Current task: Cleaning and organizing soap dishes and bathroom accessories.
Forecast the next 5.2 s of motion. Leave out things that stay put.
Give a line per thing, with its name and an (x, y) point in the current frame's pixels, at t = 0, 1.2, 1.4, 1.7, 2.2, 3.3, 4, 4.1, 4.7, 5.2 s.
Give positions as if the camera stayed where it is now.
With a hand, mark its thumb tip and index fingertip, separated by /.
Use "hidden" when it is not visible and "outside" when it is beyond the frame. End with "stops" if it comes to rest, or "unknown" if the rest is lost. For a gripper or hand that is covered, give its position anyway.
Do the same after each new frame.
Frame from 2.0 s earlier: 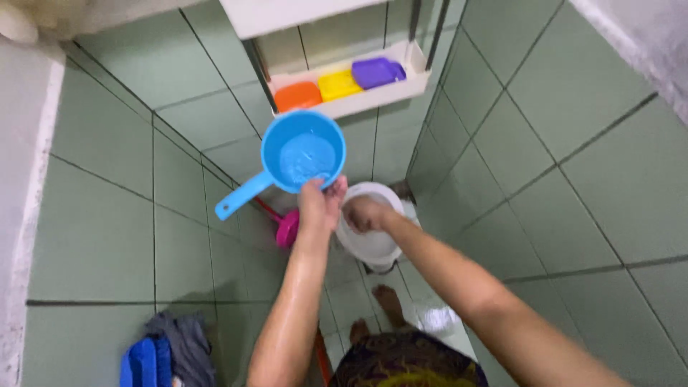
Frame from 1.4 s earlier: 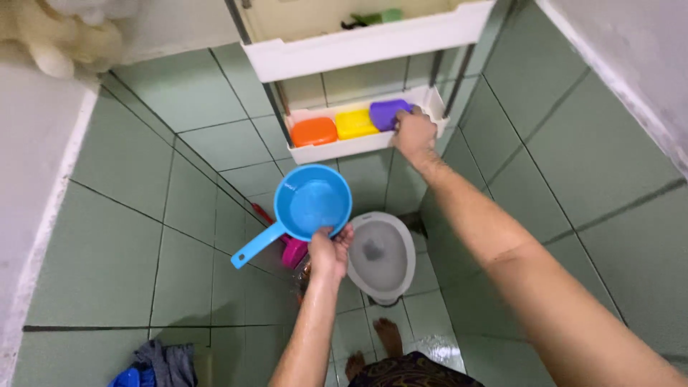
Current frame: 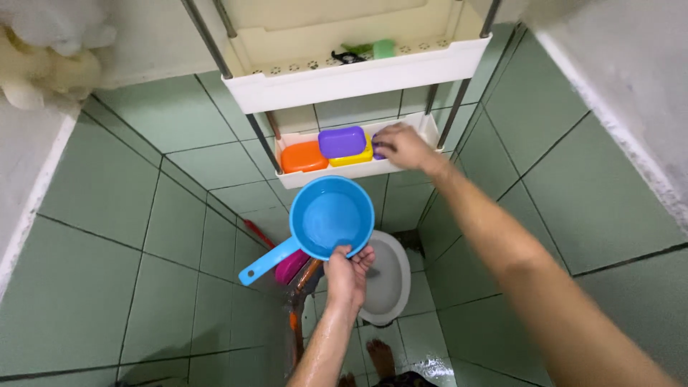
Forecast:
blue plastic water dipper: (331, 218) (305, 176) (308, 169) (307, 171) (289, 179) (269, 199) (260, 205) (258, 204) (238, 210) (233, 224)
mint green soap bar: (384, 48) hidden hidden hidden hidden hidden hidden hidden (305, 278) (297, 283)
left hand: (347, 245)/(355, 239) (331, 202)/(339, 194) (332, 196)/(339, 187) (332, 197)/(338, 188) (316, 206)/(322, 198) (289, 234)/(296, 224) (282, 237)/(286, 226) (279, 237)/(284, 227) (265, 242)/(269, 232) (260, 246)/(263, 237)
right hand: (375, 154)/(371, 142) (371, 24)/(378, 1) (364, 60)/(376, 45) (341, 64)/(366, 42) (366, 70)/(359, 52) (290, 272)/(284, 260) (286, 266)/(279, 263) (290, 255)/(281, 263) (297, 257)/(292, 262) (282, 256)/(275, 267)

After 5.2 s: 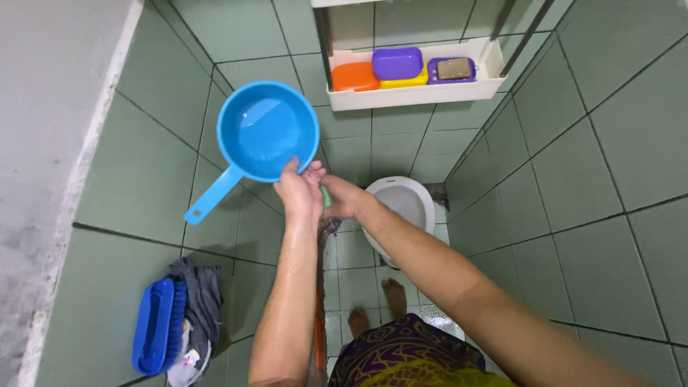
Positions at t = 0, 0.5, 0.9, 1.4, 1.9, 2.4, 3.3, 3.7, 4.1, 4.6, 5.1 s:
blue plastic water dipper: (268, 131) (276, 129) (281, 121) (278, 120) (296, 113) (317, 85) (318, 92) (316, 92) (316, 96) (311, 93) (283, 87)
mint green soap bar: (326, 197) (351, 188) (441, 50) (430, 68) (439, 61) stops
left hand: (293, 157)/(295, 150) (300, 155)/(303, 149) (307, 145)/(309, 139) (306, 142)/(309, 137) (324, 138)/(326, 134) (345, 108)/(347, 104) (347, 112)/(341, 107) (347, 113)/(338, 108) (347, 118)/(340, 111) (341, 117)/(334, 108) (302, 114)/(308, 112)
right hand: (311, 173)/(303, 184) (348, 194)/(353, 190) (428, 68)/(434, 48) (435, 79)/(422, 66) (388, 103)/(382, 93) (383, 110)/(386, 110) outside outside outside outside (314, 136)/(302, 145)

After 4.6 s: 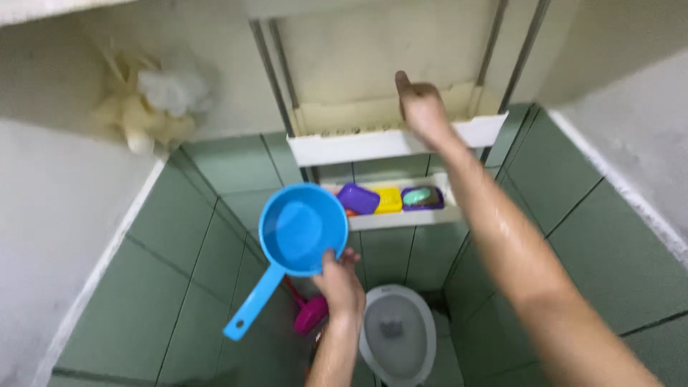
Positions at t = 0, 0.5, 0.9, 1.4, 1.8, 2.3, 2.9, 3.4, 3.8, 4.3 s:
blue plastic water dipper: (303, 230) (279, 226) (261, 240) (260, 265) (312, 268) (331, 252) (339, 226) (338, 230) (328, 270) (273, 298)
left hand: (329, 250)/(323, 241) (294, 249)/(300, 246) (274, 265)/(281, 262) (277, 292)/(279, 284) (323, 296)/(321, 289) (349, 274)/(349, 267) (358, 245)/(358, 241) (357, 252)/(362, 252) (309, 339)/(339, 338) (332, 347)/(331, 340)
right hand: (395, 99)/(399, 123) (308, 260)/(296, 269) (290, 275)/(275, 288) (309, 329)/(314, 334) (340, 328)/(345, 335) (418, 218)/(405, 209) (408, 206)/(401, 197) (366, 234)/(363, 242) (355, 262)/(357, 271) (341, 313)/(327, 322)

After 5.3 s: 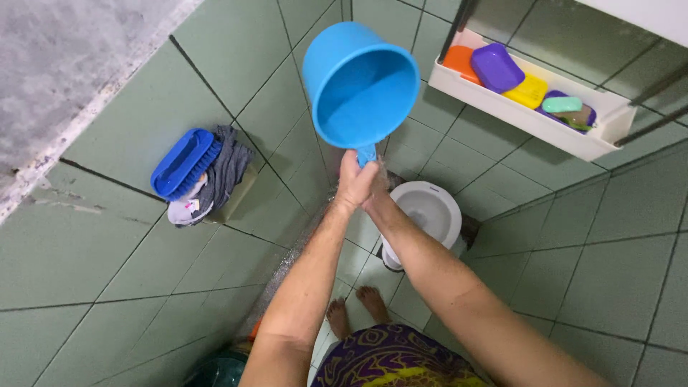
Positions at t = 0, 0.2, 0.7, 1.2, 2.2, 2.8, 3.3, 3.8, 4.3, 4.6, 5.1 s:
blue plastic water dipper: (361, 88) (356, 84) (331, 108) (318, 192) outside outside outside (286, 294) (368, 202) (410, 182) (445, 129)
left hand: (376, 162)/(374, 153) (375, 156)/(376, 145) (356, 157)/(355, 154) (312, 201)/(302, 200) outside outside outside (287, 318)/(289, 316) (335, 222)/(325, 220) (385, 198)/(367, 177) (387, 101)/(396, 114)
right hand: (348, 177)/(354, 174) (347, 170)/(351, 169) (338, 161)/(322, 168) (302, 192)/(286, 208) outside outside outside/(185, 381) (292, 281)/(283, 266) (395, 209)/(389, 192) (438, 194)/(434, 178) (491, 135)/(487, 134)

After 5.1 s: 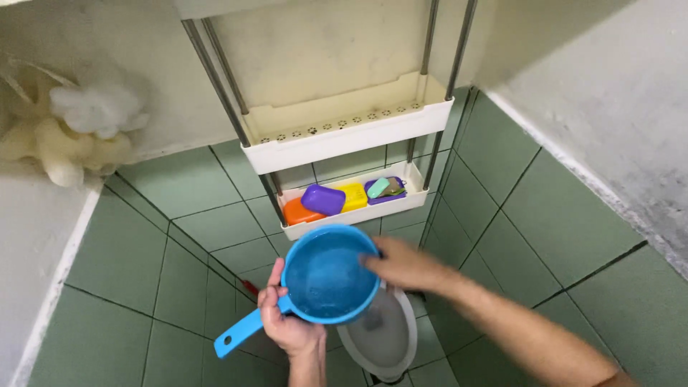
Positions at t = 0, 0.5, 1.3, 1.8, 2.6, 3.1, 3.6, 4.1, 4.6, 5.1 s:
blue plastic water dipper: (330, 274) (331, 251) (324, 240) (297, 258) (287, 281) (279, 300) (307, 318) (321, 331) (327, 329) (330, 317)
purple soap dish lid: (324, 200) (324, 200) (324, 200) (324, 200) (323, 198) (332, 208) (348, 288) (356, 294) (367, 293) (379, 292)
left hand: (268, 290)/(284, 293) (263, 263)/(277, 269) (251, 262)/(267, 264) (226, 286)/(243, 285) (212, 318)/(230, 314) (201, 343)/(222, 344) (246, 340)/(256, 343) (263, 349)/(275, 354) (270, 342)/(280, 347) (263, 343)/(277, 348)
right hand: (364, 256)/(362, 249) (382, 131)/(384, 108) (315, 148)/(294, 140) (323, 149)/(318, 148) (331, 191)/(337, 183) (342, 216)/(340, 205) (359, 287)/(340, 298) (370, 288)/(350, 296) (360, 330)/(361, 313) (379, 309)/(370, 269)

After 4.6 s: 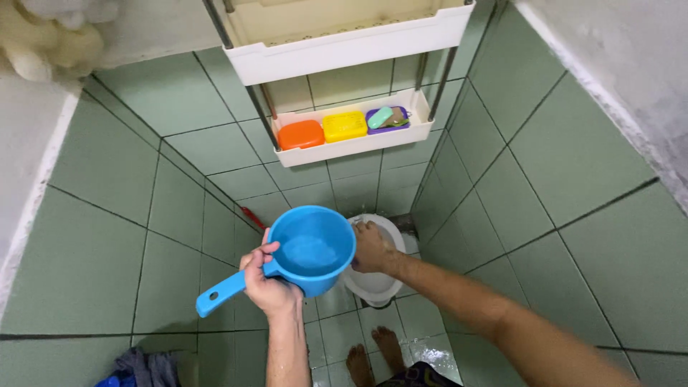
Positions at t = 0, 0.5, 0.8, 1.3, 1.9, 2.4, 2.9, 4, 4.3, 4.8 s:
blue plastic water dipper: (311, 248) (315, 238) (322, 220) (348, 174) (350, 175) (343, 163) (356, 204) (345, 224) (345, 232) (344, 207)
purple soap dish lid: (354, 219) (365, 219) (363, 170) (383, 102) (377, 108) (387, 103) (390, 110) stops
left hand: (255, 255)/(264, 260) (248, 256)/(261, 262) (257, 234)/(269, 239) (283, 180)/(294, 187) (290, 176)/(299, 183) (275, 167)/(286, 172) (305, 188)/(313, 194) (333, 241)/(343, 244) (351, 244)/(351, 242) (338, 246)/(317, 229)
right hand: (347, 256)/(349, 241) (365, 236)/(360, 199) (365, 197)/(359, 153) (383, 133)/(373, 93) (381, 136)/(376, 101) (379, 113)/(377, 116) (375, 178)/(368, 185) (368, 244)/(374, 214) (370, 245)/(378, 213) (368, 223)/(371, 197)

